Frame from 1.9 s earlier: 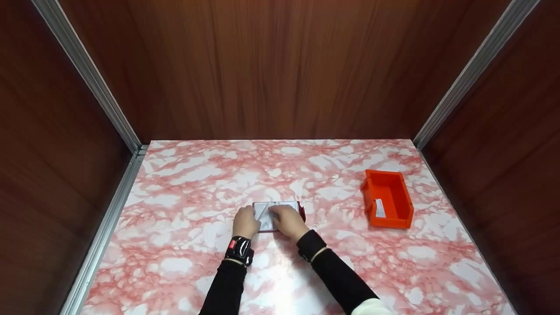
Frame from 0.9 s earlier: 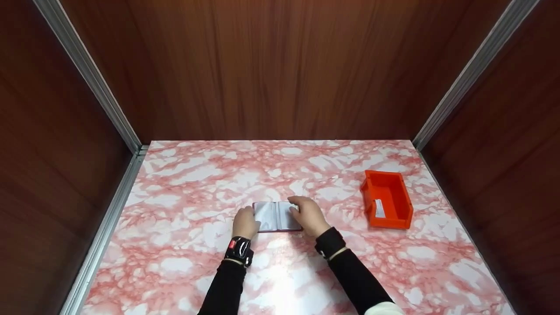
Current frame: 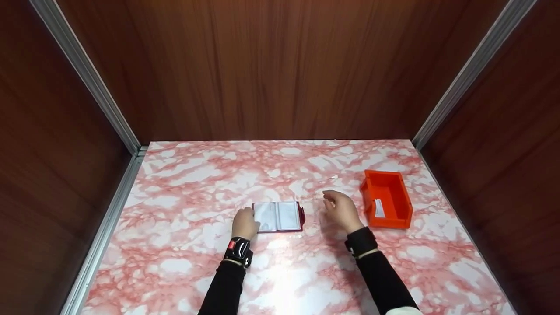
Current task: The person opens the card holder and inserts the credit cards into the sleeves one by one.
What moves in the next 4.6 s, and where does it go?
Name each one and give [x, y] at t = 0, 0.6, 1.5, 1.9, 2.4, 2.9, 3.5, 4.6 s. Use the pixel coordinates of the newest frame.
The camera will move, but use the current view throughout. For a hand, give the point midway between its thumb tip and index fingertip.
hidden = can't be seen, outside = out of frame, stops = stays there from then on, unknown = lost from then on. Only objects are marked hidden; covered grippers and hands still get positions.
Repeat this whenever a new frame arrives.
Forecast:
right hand: [328, 194] [348, 188] [374, 185] [382, 186] [388, 192] [387, 198] [387, 202] [386, 204]

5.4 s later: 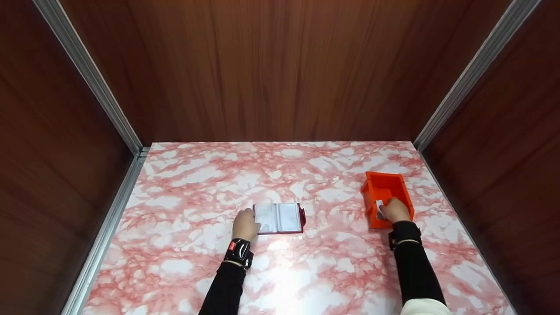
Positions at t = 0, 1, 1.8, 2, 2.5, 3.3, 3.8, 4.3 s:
white printed credit card: [382, 209] [381, 208] [383, 198] [386, 195] [390, 188] [380, 175] [366, 173] [352, 175]
right hand: [388, 204] [388, 205] [397, 193] [400, 191] [405, 183] [395, 171] [380, 167] [365, 170]

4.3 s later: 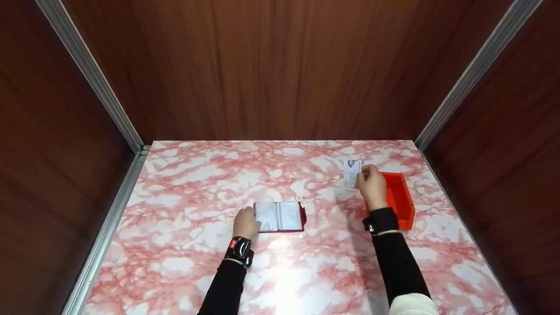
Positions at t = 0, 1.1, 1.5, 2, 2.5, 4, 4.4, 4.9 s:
white printed credit card: [353, 174] [324, 183] [315, 187] [304, 193] [295, 199] [283, 213] stops
right hand: [366, 169] [336, 178] [327, 182] [316, 188] [307, 194] [294, 205] stops

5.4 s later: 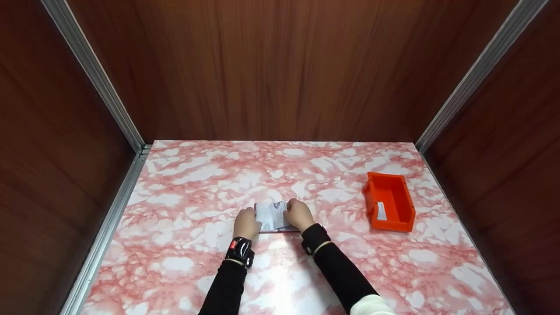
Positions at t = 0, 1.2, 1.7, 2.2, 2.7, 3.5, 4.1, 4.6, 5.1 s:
white printed credit card: [279, 215] [268, 217] stops

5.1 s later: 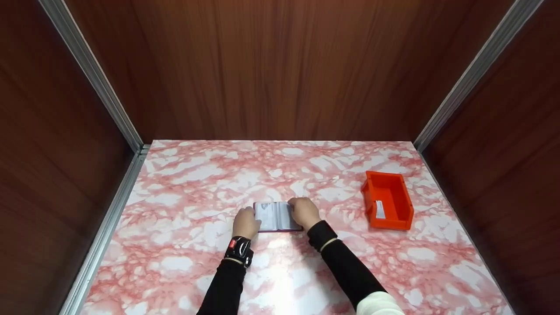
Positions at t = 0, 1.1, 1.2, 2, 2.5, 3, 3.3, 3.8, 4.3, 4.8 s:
right hand: [295, 203] [288, 206] [286, 207] [279, 210] stops

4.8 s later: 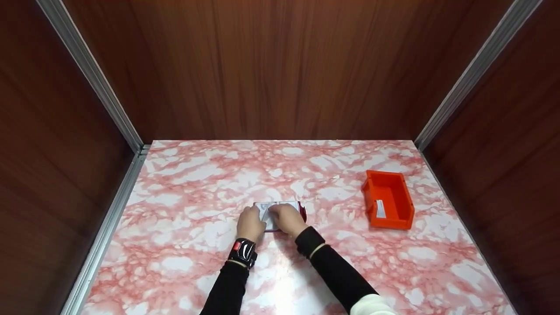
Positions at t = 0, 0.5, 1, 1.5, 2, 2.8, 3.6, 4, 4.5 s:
right hand: [276, 211] [276, 211] [278, 207] [282, 203] [298, 199] [328, 190] [366, 181] [384, 181] [390, 188]

